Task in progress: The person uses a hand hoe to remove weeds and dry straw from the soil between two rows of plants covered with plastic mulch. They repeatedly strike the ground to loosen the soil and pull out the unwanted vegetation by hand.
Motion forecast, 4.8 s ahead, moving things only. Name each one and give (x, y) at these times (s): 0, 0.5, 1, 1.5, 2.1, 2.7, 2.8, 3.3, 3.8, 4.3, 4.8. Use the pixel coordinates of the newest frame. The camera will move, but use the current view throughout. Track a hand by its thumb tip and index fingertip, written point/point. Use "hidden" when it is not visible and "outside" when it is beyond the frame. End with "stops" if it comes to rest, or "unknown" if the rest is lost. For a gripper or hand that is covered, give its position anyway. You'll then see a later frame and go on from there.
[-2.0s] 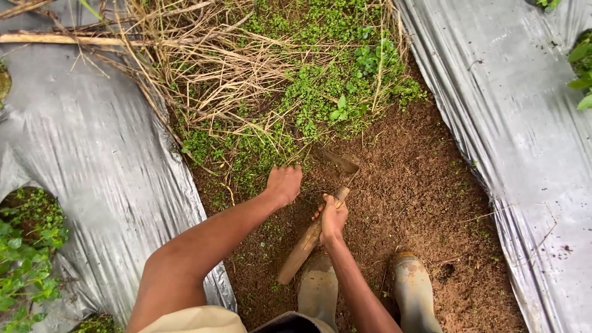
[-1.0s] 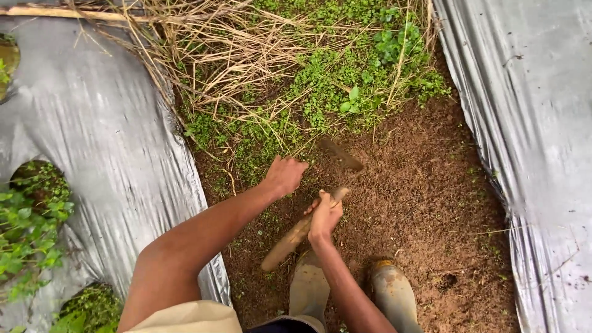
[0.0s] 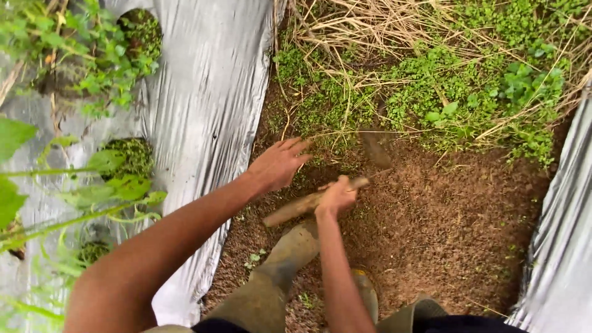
hand hoe with wooden handle: (333, 194) (333, 209) (326, 213) (319, 215) (352, 213) (321, 220) (325, 215) (337, 212) (331, 214) (318, 211) (326, 209)
left hand: (290, 165)/(309, 157) (312, 192)/(319, 187) (312, 205)/(308, 201) (316, 169)/(327, 164) (317, 180)/(345, 178) (313, 168)/(319, 163) (312, 169)/(319, 163) (310, 167)/(322, 154) (313, 165)/(316, 168) (312, 160)/(313, 163) (302, 160)/(300, 160)
right hand: (343, 179)/(342, 180) (339, 191)/(340, 195) (331, 196)/(331, 199) (324, 199)/(323, 200) (363, 196)/(362, 201) (329, 203)/(324, 211) (337, 199)/(331, 204) (346, 199)/(345, 203) (340, 195)/(339, 201) (321, 195)/(320, 200) (336, 192)/(333, 196)

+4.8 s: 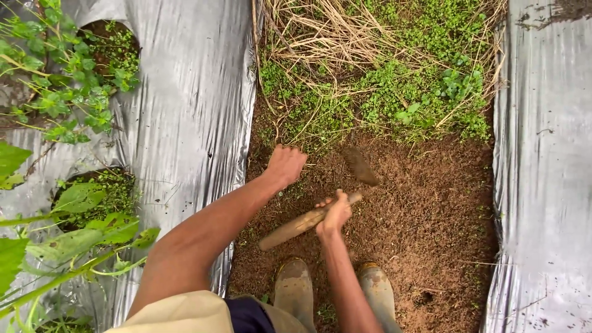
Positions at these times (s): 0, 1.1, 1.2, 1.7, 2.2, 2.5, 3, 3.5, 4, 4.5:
hand hoe with wooden handle: (332, 209) (335, 220) (332, 220) (301, 222) (310, 209) (327, 194) (325, 191) (346, 201) (324, 189) (322, 184)
left hand: (296, 167)/(294, 168) (316, 190)/(324, 180) (312, 183)/(317, 178) (287, 177)/(290, 175) (289, 179)/(297, 172) (296, 161)/(294, 138) (304, 174)/(299, 152) (305, 179)/(317, 164) (293, 166)/(292, 168) (290, 174)/(288, 167)
right hand: (338, 190)/(336, 195) (336, 205)/(336, 213) (334, 204)/(335, 211) (300, 207)/(300, 210) (310, 193)/(310, 198) (333, 177)/(331, 180) (330, 174)/(328, 180) (347, 181)/(347, 185) (321, 172)/(322, 176) (317, 168)/(316, 174)

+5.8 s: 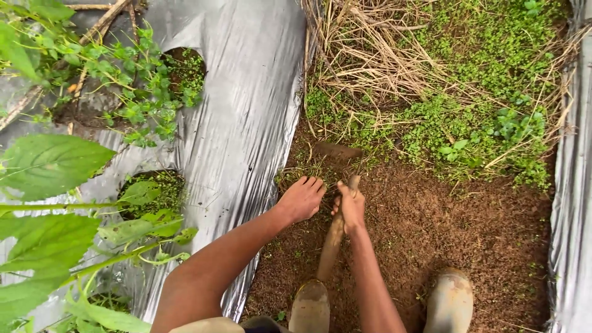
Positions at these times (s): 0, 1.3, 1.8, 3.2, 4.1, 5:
hand hoe with wooden handle: (347, 201) (349, 202) (354, 199) (358, 204) (383, 216) (379, 240)
left hand: (318, 204)/(323, 187) (313, 209)/(323, 184) (311, 208)/(326, 192) (314, 195)/(324, 192) (326, 206)/(343, 196) (322, 173)/(328, 171)
right hand: (340, 183)/(339, 192) (343, 180)/(342, 191) (346, 175)/(346, 187) (357, 182)/(354, 190) (388, 198)/(385, 205) (356, 224)/(359, 235)

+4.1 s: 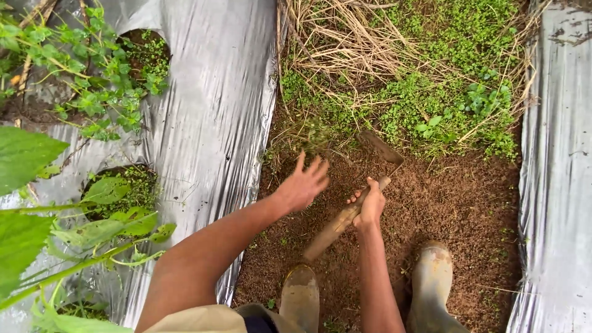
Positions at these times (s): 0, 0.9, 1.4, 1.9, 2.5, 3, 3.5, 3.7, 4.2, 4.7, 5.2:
hand hoe with wooden handle: (365, 198) (363, 221) (360, 206) (360, 215) (352, 211) (349, 213) (358, 205) (366, 208) (361, 207) (357, 203) (361, 199)
left hand: (309, 192)/(325, 181) (302, 159)/(308, 157) (288, 197)/(299, 190) (289, 192)/(292, 186) (291, 195)/(295, 193) (305, 169)/(309, 160) (289, 199)/(301, 192) (294, 197)/(301, 193) (325, 164)/(322, 163) (314, 167)/(310, 172) (311, 159)/(307, 162)
right hand: (369, 180)/(367, 187) (340, 208)/(343, 218) (349, 188)/(348, 195) (344, 200)/(346, 212) (344, 196)/(340, 204) (333, 200)/(338, 212) (350, 187)/(347, 195) (356, 192)/(354, 199) (341, 199)/(343, 202) (341, 192)/(342, 200) (347, 187)/(348, 196)

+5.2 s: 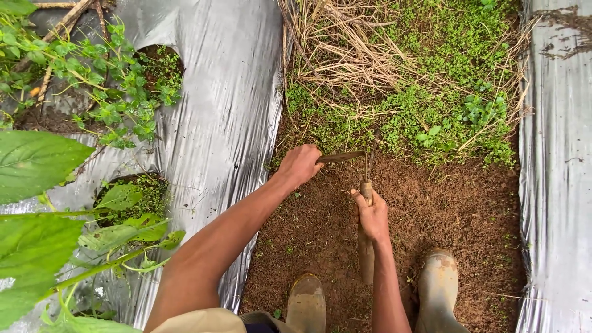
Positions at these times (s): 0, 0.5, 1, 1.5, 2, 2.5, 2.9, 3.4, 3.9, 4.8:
hand hoe with wooden handle: (367, 205) (370, 213) (368, 228) (378, 236) (434, 215) (501, 195) (500, 198) (487, 193) (476, 194) (485, 184)
left hand: (316, 167)/(313, 171) (302, 162)/(310, 148) (326, 167)/(350, 148) (330, 176)/(347, 158) (362, 187)/(377, 179) (492, 160)/(491, 154) (484, 164)/(485, 170) (502, 158)/(513, 148) (489, 155)/(483, 158) (464, 146)/(476, 144)
right hand: (352, 194)/(354, 203) (360, 198)/(358, 205) (368, 210)/(367, 217) (379, 220)/(378, 225) (445, 205)/(448, 210) (507, 181)/(509, 185) (499, 185)/(502, 190) (490, 181)/(489, 185) (482, 187)/(483, 185) (490, 175)/(492, 174)

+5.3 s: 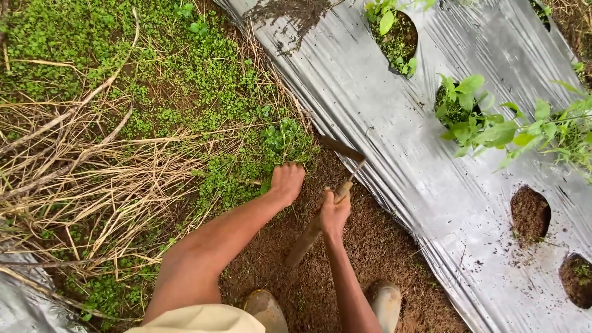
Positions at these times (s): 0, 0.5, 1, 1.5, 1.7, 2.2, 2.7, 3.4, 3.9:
hand hoe with wooden handle: (330, 205) (325, 213) (320, 214) (321, 215) (330, 213) (324, 218) (321, 221) (324, 235) (299, 249)
left hand: (290, 183)/(294, 175) (305, 174)/(316, 158) (295, 181)/(302, 168) (303, 188)/(300, 172) (295, 182)/(300, 172) (291, 184)/(299, 176) (287, 187)/(295, 179) (282, 217)/(300, 212) (273, 196)/(278, 192)
right hand: (330, 194)/(329, 193) (320, 201)/(320, 207) (315, 201)/(313, 205) (315, 202)/(314, 205) (327, 198)/(326, 203) (324, 201)/(322, 206) (322, 204)/(322, 208) (323, 220)/(325, 225) (299, 231)/(301, 237)

